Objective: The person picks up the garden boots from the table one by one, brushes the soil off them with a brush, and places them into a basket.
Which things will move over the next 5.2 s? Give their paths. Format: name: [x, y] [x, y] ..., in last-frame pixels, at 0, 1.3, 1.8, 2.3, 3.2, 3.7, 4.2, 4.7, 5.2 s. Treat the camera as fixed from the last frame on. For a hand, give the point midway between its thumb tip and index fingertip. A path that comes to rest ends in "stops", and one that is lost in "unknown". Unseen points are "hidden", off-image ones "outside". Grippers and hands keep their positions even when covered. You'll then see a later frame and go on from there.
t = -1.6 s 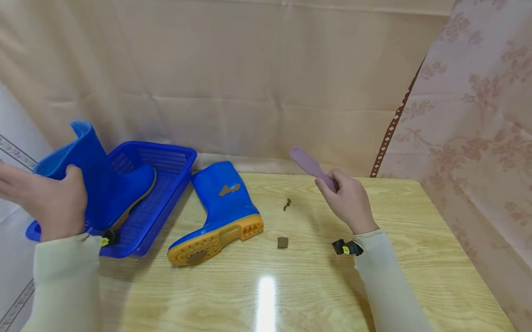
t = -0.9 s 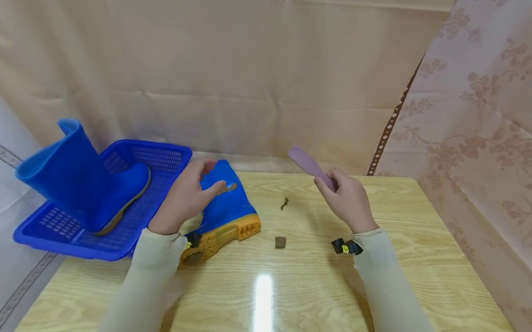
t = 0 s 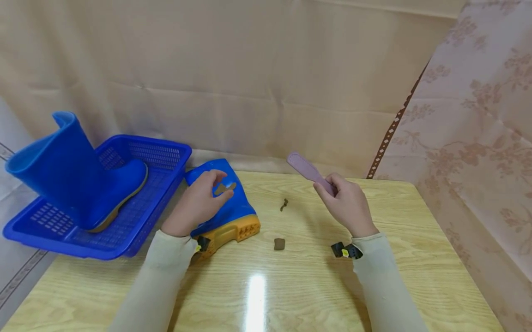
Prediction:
blue rubber boot with yellow sole: [224, 208] [224, 208] [221, 212] [221, 211] [227, 201] [234, 196] [244, 181] stops
brown patch of soil: [225, 188] [225, 188] [227, 189] [226, 188] [235, 182] [244, 180] [257, 172] stops
left hand: [231, 183] [201, 189] [199, 199] [199, 198] [216, 179] [224, 166] [236, 167] [232, 176] [229, 173]

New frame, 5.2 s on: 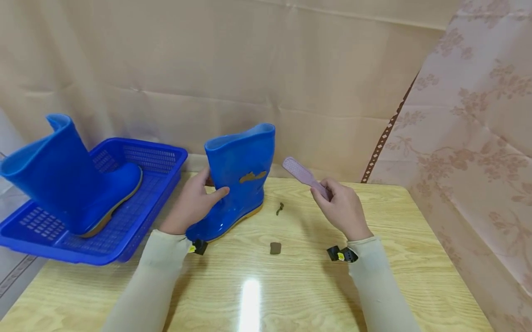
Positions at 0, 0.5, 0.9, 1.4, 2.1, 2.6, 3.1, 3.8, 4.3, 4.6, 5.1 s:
blue rubber boot with yellow sole: [238, 184] [252, 187] [262, 191] [260, 188] [255, 183] stops
light purple brush: [306, 177] [313, 171] [318, 174] [320, 167] [305, 172] [296, 179] [292, 177] [285, 181] [291, 184] [291, 180] [285, 184]
brown patch of soil: [253, 176] [267, 186] [275, 195] [274, 189] [270, 177] [270, 180] [269, 180] [264, 180] [264, 176] stops
left hand: [226, 176] [236, 176] [245, 186] stops
right hand: [315, 192] [321, 187] [322, 186] [327, 182] [314, 187] [307, 191] [302, 189] [298, 192] [304, 194] [304, 191] [296, 194]

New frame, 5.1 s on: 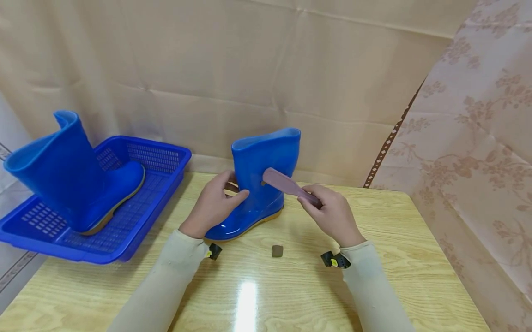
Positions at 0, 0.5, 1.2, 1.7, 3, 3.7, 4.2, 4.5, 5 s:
light purple brush: [289, 186] [294, 186] [291, 188] [287, 190] [283, 191] [293, 189] [284, 194] [288, 192] [281, 197]
brown patch of soil: [268, 178] [267, 176] [265, 180] [283, 179] [279, 179] [273, 174] [277, 179] stops

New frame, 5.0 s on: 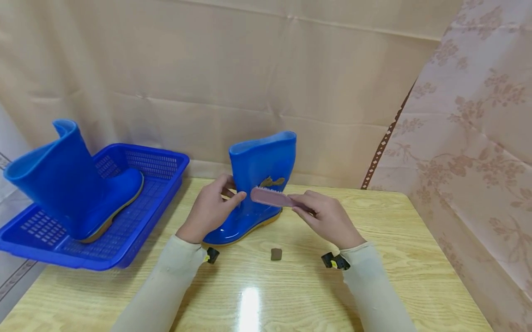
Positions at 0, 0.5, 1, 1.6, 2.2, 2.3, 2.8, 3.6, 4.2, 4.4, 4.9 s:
light purple brush: [278, 199] [285, 195] [281, 201] [289, 193] [285, 191] [281, 193] [286, 191] [281, 191] [288, 190] [290, 190] [284, 193]
right hand: [292, 204] [298, 201] [294, 206] [302, 199] [299, 198] [294, 201] [298, 197] [293, 198] [300, 197] [301, 197] [296, 199]

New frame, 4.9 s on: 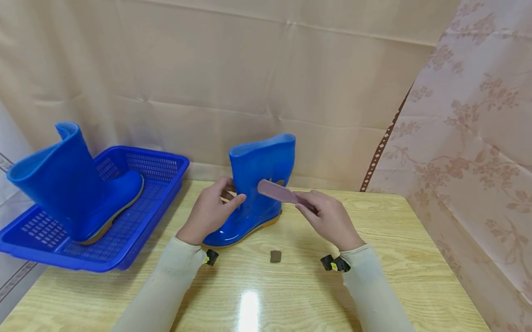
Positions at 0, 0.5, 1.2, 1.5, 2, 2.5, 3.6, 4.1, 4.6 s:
light purple brush: [283, 195] [291, 192] [287, 193] [291, 193] [297, 195] [290, 194] [298, 194] stops
right hand: [295, 201] [301, 199] [298, 200] [302, 199] [307, 201] [300, 200] [307, 200] [310, 201] [311, 201]

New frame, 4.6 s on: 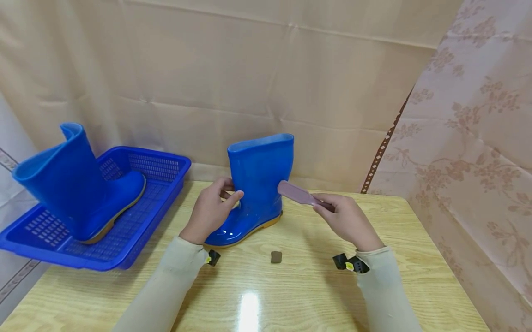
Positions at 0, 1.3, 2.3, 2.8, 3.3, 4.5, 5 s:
light purple brush: [303, 196] [310, 183] [315, 176] [315, 175] [310, 182] [294, 215] [295, 218]
right hand: [312, 203] [320, 200] [322, 197] [323, 197] [320, 202] [306, 218] [304, 222]

